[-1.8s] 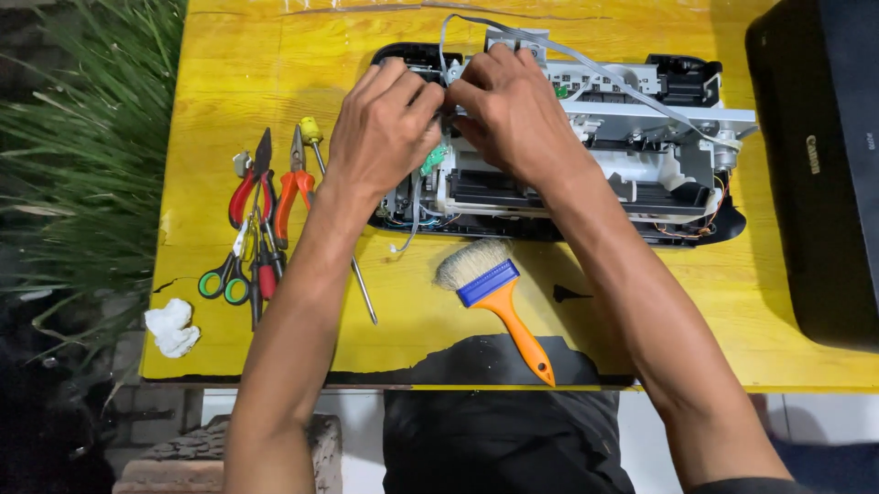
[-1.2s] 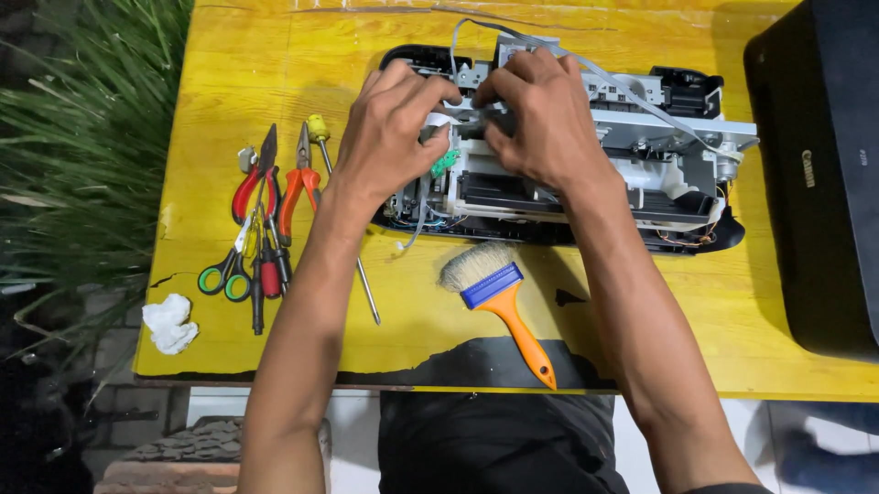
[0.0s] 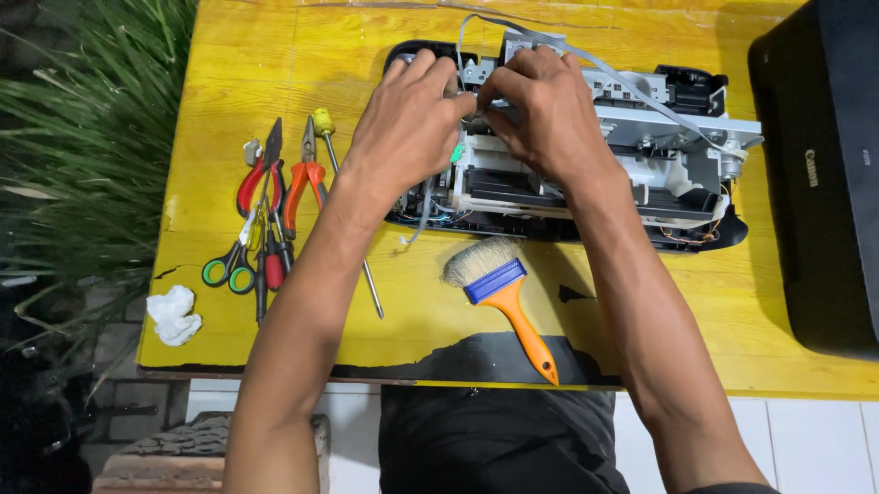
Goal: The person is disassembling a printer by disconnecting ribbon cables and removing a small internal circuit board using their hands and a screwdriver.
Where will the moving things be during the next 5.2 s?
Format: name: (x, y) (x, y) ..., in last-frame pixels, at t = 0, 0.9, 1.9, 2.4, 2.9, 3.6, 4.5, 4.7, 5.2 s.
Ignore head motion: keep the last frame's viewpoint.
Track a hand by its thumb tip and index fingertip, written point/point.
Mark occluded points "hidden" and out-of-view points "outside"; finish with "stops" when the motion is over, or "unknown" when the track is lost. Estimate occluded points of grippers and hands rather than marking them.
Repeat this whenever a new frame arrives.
small green circuit board with grey ribbon cables: (457, 151) (451, 154) (433, 143) (436, 136) (439, 129) hidden hidden hidden hidden
left hand: (455, 123)/(464, 105) (457, 127)/(470, 97) (433, 108)/(458, 90) (446, 135)/(456, 89) (428, 132)/(446, 96) (437, 139)/(454, 106) (440, 134)/(453, 103) (431, 138)/(456, 102) (449, 106)/(446, 77)
right hand: (490, 109)/(489, 97) (494, 99)/(495, 90) (473, 93)/(474, 88) (491, 89)/(490, 81) (482, 94)/(479, 94) (497, 79)/(490, 77) (507, 73)/(509, 61) (505, 75)/(510, 66) (498, 63)/(501, 56)

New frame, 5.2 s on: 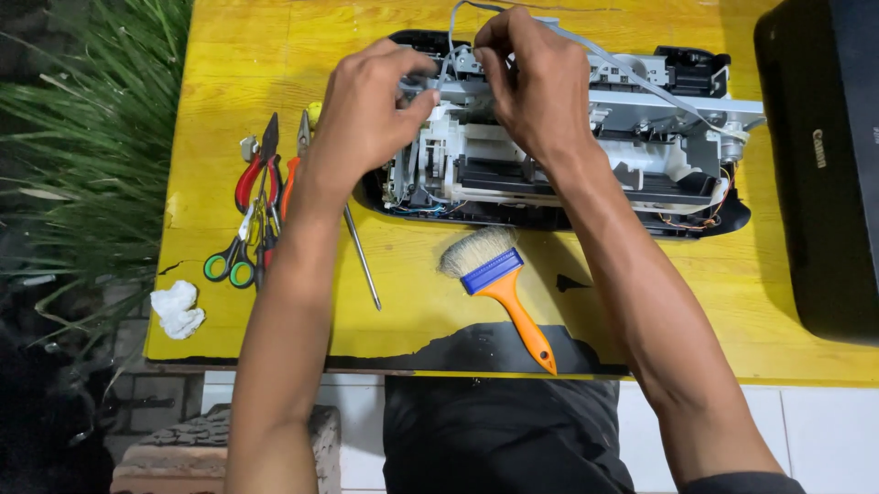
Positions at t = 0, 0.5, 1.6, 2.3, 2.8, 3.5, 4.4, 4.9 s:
small green circuit board with grey ribbon cables: hidden (425, 94) (418, 107) (416, 104) (408, 113) (438, 29) (489, 22) (487, 231)
left hand: (439, 96)/(435, 66) (433, 78)/(423, 76) (377, 149)/(368, 131) (392, 212)/(385, 208) (410, 211)/(406, 214) (401, 141)/(392, 120) (418, 78)/(425, 59) (415, 237)/(425, 226)
right hand: (486, 51)/(488, 43) (487, 59)/(493, 5) (458, 115)/(437, 99) (462, 126)/(430, 103) (443, 120)/(410, 82) (500, 87)/(460, 5) (524, 11)/outside (548, 234)/(557, 213)

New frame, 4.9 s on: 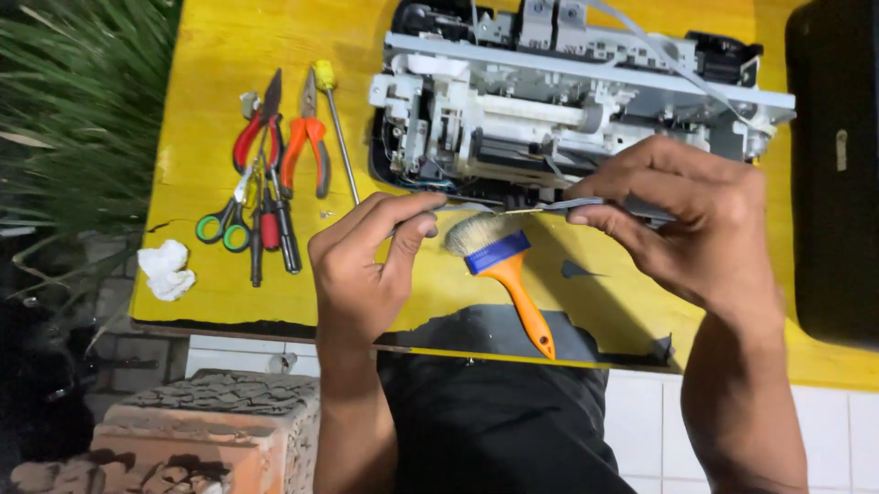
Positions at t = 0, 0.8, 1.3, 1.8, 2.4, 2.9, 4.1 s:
small green circuit board with grey ribbon cables: (503, 211) (510, 198) (484, 223) (407, 206) (381, 246) (372, 260) (371, 289)
left hand: (427, 212)/(438, 201) (404, 203)/(404, 198) (410, 252)/(421, 230) (362, 259)/(335, 235) (359, 249)/(350, 220) (357, 261)/(369, 244) (369, 283)/(388, 268)
right hand: (566, 220)/(578, 198) (579, 190)/(578, 187) (537, 213)/(542, 225) (459, 215)/(454, 223) (429, 228)/(426, 241) (416, 241)/(418, 256) (381, 294)/(380, 296)

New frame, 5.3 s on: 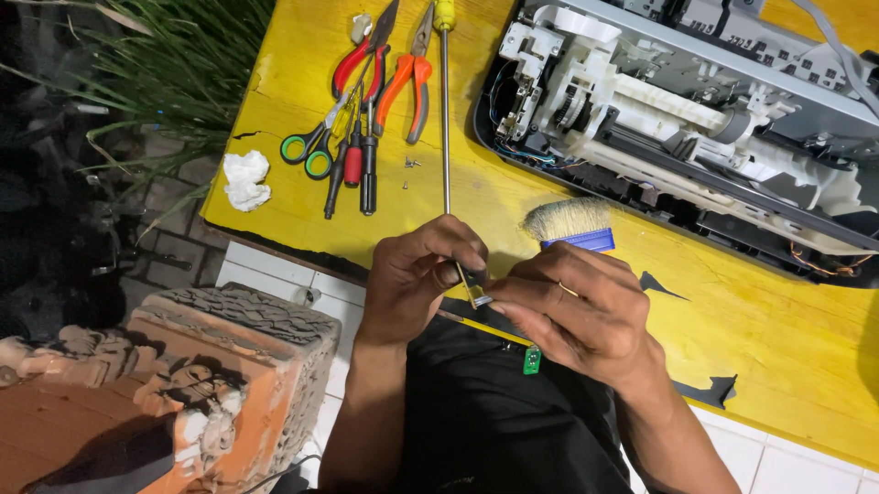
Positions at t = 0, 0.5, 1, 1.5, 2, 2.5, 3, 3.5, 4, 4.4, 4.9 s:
small green circuit board with grey ribbon cables: (468, 281) (502, 258) (503, 244) (517, 241) (511, 236) (506, 244) (509, 241) (480, 223) (463, 197) stops
left hand: (457, 267)/(480, 263) (490, 282)/(481, 268) (498, 273)/(495, 242) (507, 264)/(511, 246) (495, 252)/(507, 256) (503, 269)/(501, 248) (495, 267)/(500, 244) (480, 248)/(474, 239) (471, 214)/(461, 214) (470, 219)/(470, 208) (478, 219)/(473, 210)
right hand: (495, 290)/(491, 295) (518, 290)/(525, 275) (513, 269)/(524, 264) (527, 253)/(533, 255) (520, 256)/(527, 258) (517, 260)/(525, 265) (518, 258)/(524, 260) (514, 263)/(512, 226) (522, 241)/(522, 199) (532, 231)/(530, 205) (530, 225)/(524, 200)

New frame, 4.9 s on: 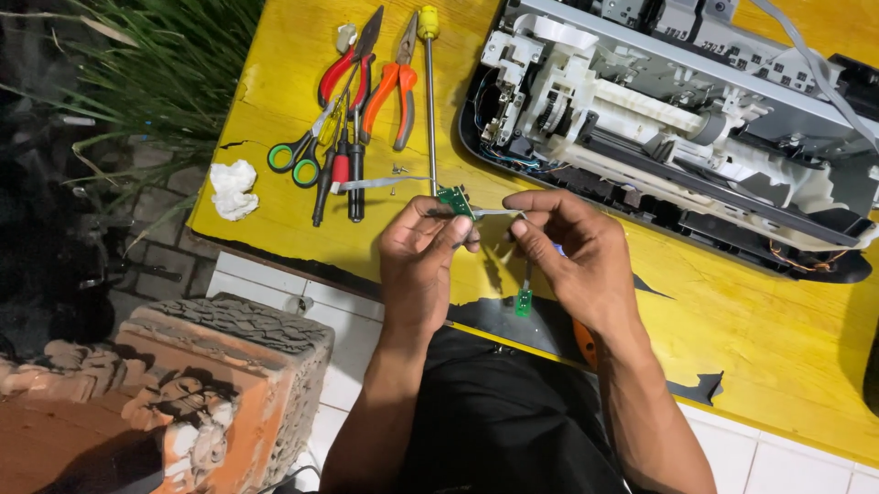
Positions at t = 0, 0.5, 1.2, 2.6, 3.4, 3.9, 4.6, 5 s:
small green circuit board with grey ribbon cables: (456, 202) (466, 203) (450, 200) (537, 129) (573, 96) (561, 95) stops
left hand: (466, 222)/(460, 213) (476, 223)/(470, 214) (462, 213)/(453, 214) (529, 151)/(529, 144) (558, 108)/(553, 96) (539, 114)/(532, 99) (540, 101)/(536, 91) (538, 100)/(536, 92)
right hand: (516, 226)/(510, 202) (517, 218)/(510, 204) (545, 209)/(543, 189) (661, 103)/(645, 93) (676, 63)/(646, 45) (660, 54)/(666, 44) (676, 54)/(668, 46) (670, 57)/(663, 49)

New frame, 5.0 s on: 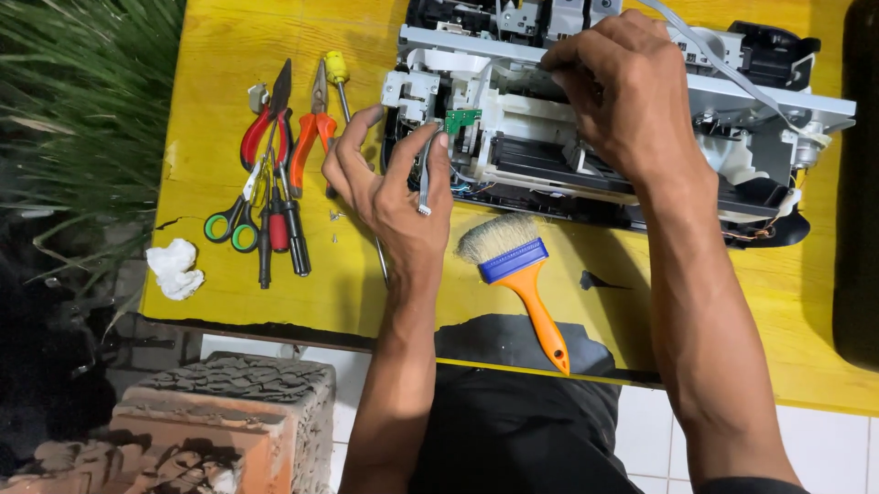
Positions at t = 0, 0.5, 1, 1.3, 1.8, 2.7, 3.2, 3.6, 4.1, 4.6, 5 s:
small green circuit board with grey ribbon cables: (461, 121) (461, 120) (469, 113) (469, 116) (468, 118) (470, 117) (469, 116) (456, 122) (407, 224) (447, 256) (440, 245)
left hand: (439, 134)/(436, 127) (441, 135)/(434, 129) (444, 127)/(438, 119) (446, 123)/(440, 128) (444, 122)/(441, 127) (446, 127)/(442, 124) (443, 124)/(441, 123) (428, 134)/(415, 124) (393, 242)/(380, 205) (452, 270)/(444, 239) (440, 254)/(432, 222)
right hand: (562, 66)/(551, 61) (561, 77)/(548, 69) (580, 81)/(556, 58) (582, 69)/(558, 54) (583, 65)/(557, 55) (584, 65)/(555, 58) (580, 63)/(553, 55) (598, 43)/(569, 41) (558, 197)/(536, 195) (483, 269)/(498, 215) (475, 265)/(478, 246)

